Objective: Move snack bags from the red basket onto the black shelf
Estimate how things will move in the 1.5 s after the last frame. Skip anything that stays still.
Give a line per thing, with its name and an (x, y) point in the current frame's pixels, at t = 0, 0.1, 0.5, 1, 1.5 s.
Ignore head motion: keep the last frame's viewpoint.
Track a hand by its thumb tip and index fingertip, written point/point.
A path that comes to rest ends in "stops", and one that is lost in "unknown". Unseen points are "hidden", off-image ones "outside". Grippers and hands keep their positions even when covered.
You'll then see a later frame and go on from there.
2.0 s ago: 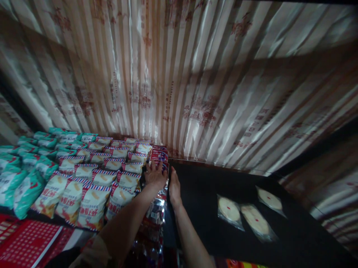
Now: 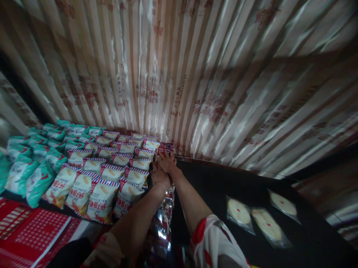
left hand: (169, 170)/(168, 163) (168, 171)/(167, 163) (169, 167)/(165, 159) (170, 168)/(165, 159) (170, 182)/(170, 174)

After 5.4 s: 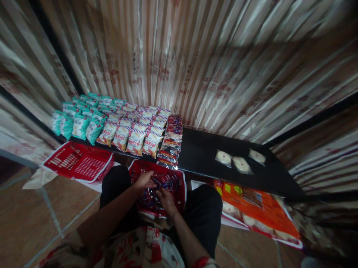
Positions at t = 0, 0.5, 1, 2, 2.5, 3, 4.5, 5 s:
red and silver foil snack bag: (155, 191) (157, 187) (165, 184) (180, 170) (184, 167) (187, 158) (178, 141) (175, 137)
left hand: (152, 171)/(154, 177) (153, 180)/(153, 178) (159, 181)/(156, 180) (175, 169)/(172, 170) (176, 163)/(176, 164) (180, 159)/(178, 152) (175, 149)/(174, 140) (175, 147)/(174, 140)
right hand: (157, 191)/(155, 189) (160, 194)/(158, 198) (168, 190)/(165, 186) (188, 168)/(182, 168) (192, 169)/(189, 169) (195, 160)/(194, 159) (183, 141)/(185, 140) (182, 138)/(184, 136)

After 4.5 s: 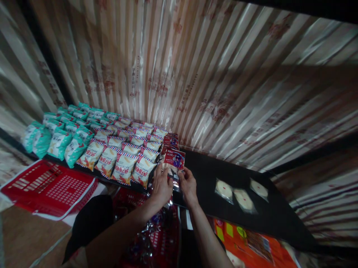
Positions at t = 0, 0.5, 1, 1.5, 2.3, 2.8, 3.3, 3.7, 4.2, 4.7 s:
red and silver foil snack bag: (172, 169) (170, 163) (170, 160) (170, 160) (168, 159) stops
left hand: (169, 180)/(168, 168) (169, 177)/(168, 167) (170, 176)/(169, 165) (170, 175)/(169, 164) (169, 179)/(167, 167) (169, 179)/(166, 167) (167, 176)/(163, 164) (165, 176)/(162, 165) (164, 176)/(161, 164) (164, 176)/(160, 162)
right hand: (179, 171)/(180, 167) (178, 166)/(180, 162) (178, 165)/(179, 160) (177, 164)/(178, 159) (169, 156)/(170, 150) (164, 155)/(166, 150) (165, 157)/(167, 151) (164, 156)/(166, 151) stops

